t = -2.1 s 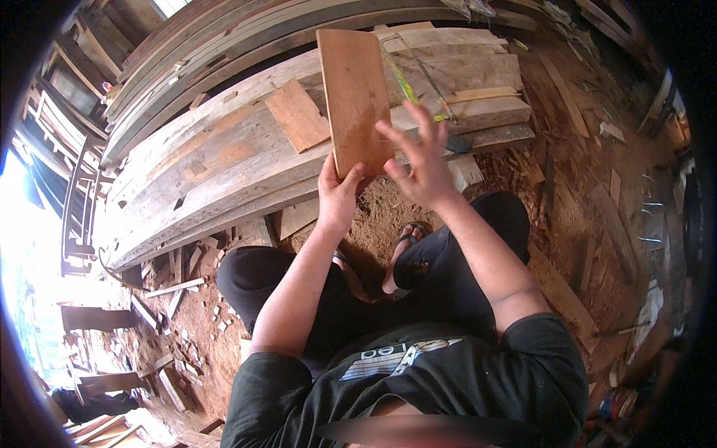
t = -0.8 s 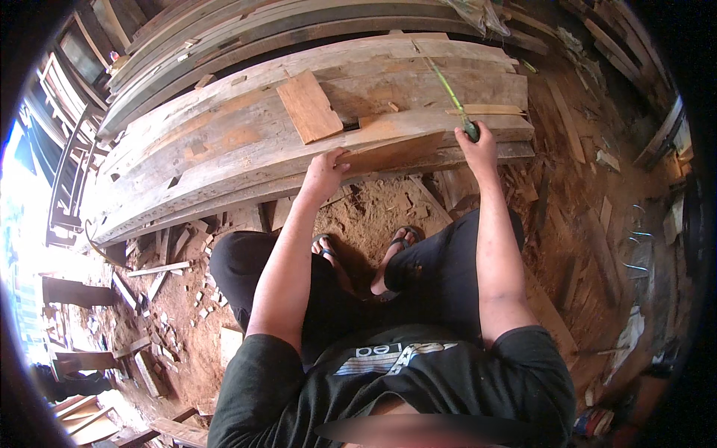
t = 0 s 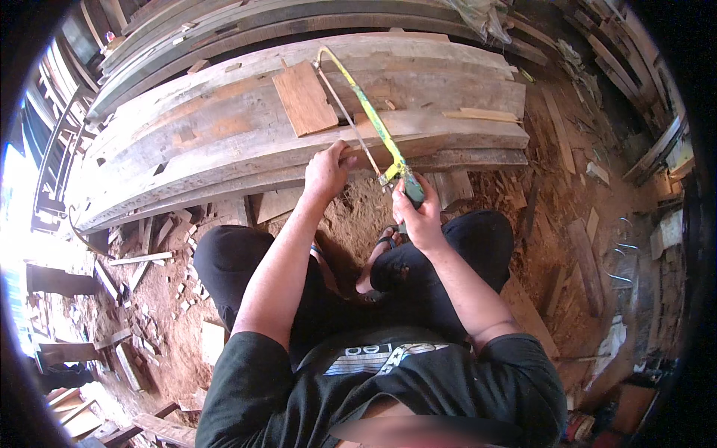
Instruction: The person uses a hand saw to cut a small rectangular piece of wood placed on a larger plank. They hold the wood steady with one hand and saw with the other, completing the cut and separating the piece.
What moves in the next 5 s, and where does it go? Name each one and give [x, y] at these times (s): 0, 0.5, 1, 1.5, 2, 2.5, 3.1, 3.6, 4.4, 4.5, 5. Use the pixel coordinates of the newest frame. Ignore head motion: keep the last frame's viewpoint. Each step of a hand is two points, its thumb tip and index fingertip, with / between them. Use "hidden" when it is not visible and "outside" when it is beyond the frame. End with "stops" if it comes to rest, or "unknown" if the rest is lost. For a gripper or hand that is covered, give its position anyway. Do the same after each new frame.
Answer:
right hand: [394, 194]/[398, 191] [382, 194]/[386, 194] [373, 190]/[378, 191] [379, 190]/[381, 193] [382, 193]/[385, 194] [381, 196]/[383, 197] [382, 197]/[385, 198] [379, 199]/[382, 201] [372, 196]/[378, 199] [370, 196]/[377, 200] [365, 190]/[373, 193]

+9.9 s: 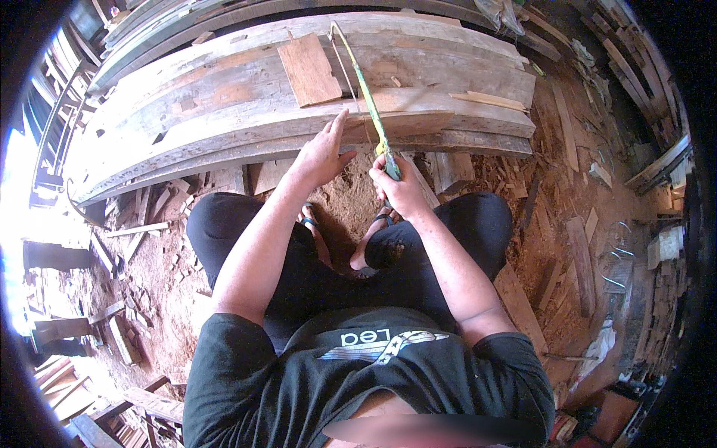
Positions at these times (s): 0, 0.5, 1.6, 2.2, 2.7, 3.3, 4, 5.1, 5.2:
yellow-green hacksaw: [365, 94] [365, 94] [365, 94] [367, 92] [366, 89] [369, 102] [383, 110] [390, 131] [393, 129]
left hand: [353, 154]/[341, 109] [353, 155]/[341, 109] [353, 154]/[342, 111] [350, 130]/[343, 118] stops
right hand: [370, 170]/[376, 175] [370, 169]/[376, 175] [369, 170]/[376, 175] [371, 165]/[378, 168] [365, 152]/[372, 154] [376, 180]/[382, 183] [398, 181]/[402, 180] [410, 217]/[414, 216] [414, 212]/[417, 211]

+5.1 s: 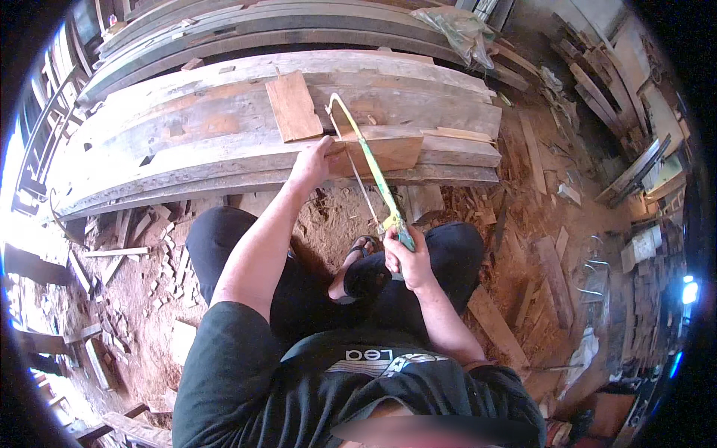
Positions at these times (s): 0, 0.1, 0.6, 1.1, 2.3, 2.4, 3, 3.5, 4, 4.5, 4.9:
right hand: [385, 240]/[389, 238] [389, 235]/[392, 234] [392, 246]/[395, 238] [374, 258]/[378, 253] [393, 234]/[395, 231] [389, 244]/[390, 238] [373, 259]/[376, 258] [391, 251]/[396, 247] [393, 256]/[398, 253] [374, 256]/[382, 257] [392, 238]/[393, 243]

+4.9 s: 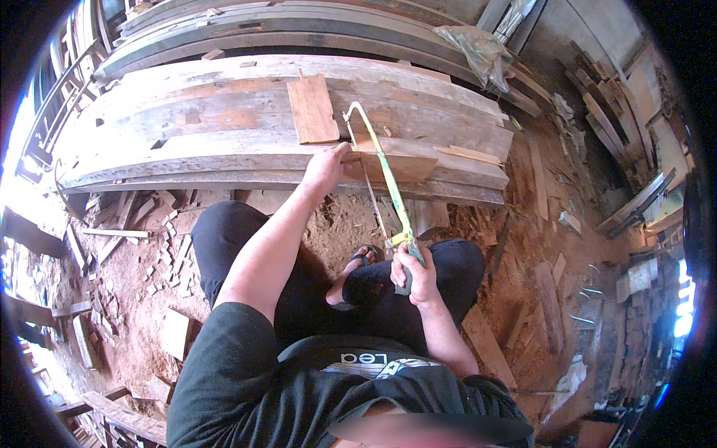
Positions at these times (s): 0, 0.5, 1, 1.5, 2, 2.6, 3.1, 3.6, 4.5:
long thin brown wooden board: [389, 168] [388, 167] [386, 166] [385, 158] [384, 157] [382, 151] [389, 161] [384, 170] [383, 168]
yellow-green hacksaw: [384, 176] [381, 179] [385, 173] [394, 166] [410, 163] [428, 156] [412, 168] [376, 180] [379, 173]
left hand: [347, 167]/[344, 153] [345, 166]/[347, 152] [352, 168]/[345, 150] [350, 164]/[347, 143] [346, 157]/[347, 136] [345, 150]/[346, 134] [346, 163]/[346, 144] [346, 171]/[342, 157] [342, 167]/[340, 150]
right hand: [399, 253]/[400, 257] [391, 262]/[393, 265] [408, 264]/[399, 267] [417, 259]/[404, 262] [454, 245]/[436, 254] [483, 243]/[470, 253] [444, 255]/[440, 256] [389, 262]/[392, 264] [397, 255]/[398, 256]

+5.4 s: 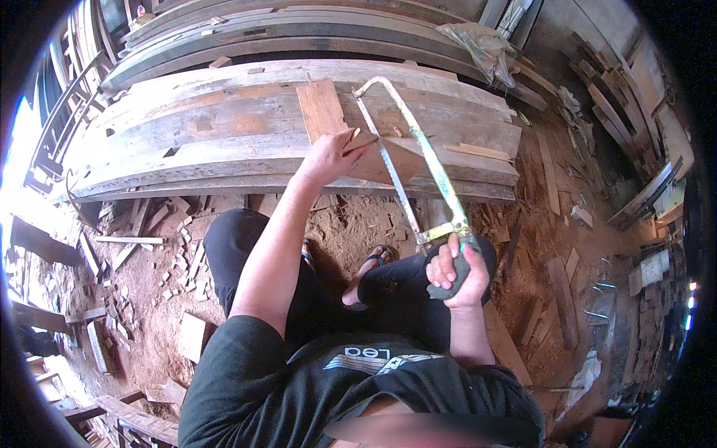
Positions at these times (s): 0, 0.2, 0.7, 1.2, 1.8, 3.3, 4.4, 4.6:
long thin brown wooden board: [382, 159] [380, 160] [390, 171] [398, 169] stops
yellow-green hacksaw: [421, 160] [472, 139] [437, 157] [391, 152] [387, 150] [385, 139] [385, 142] [389, 146]
left hand: [362, 150]/[352, 140] [356, 150]/[344, 136] [364, 170]/[356, 160] [365, 169]/[357, 156] [361, 166]/[353, 157] [363, 171]/[355, 162] [358, 169]/[348, 160] [359, 174]/[350, 165]
right hand: [471, 245]/[457, 255] [508, 237]/[493, 245] [449, 245]/[446, 246] [402, 231]/[404, 231] [394, 228]/[397, 227] [389, 204]/[391, 207] [382, 202]/[383, 206] [390, 205]/[389, 210]

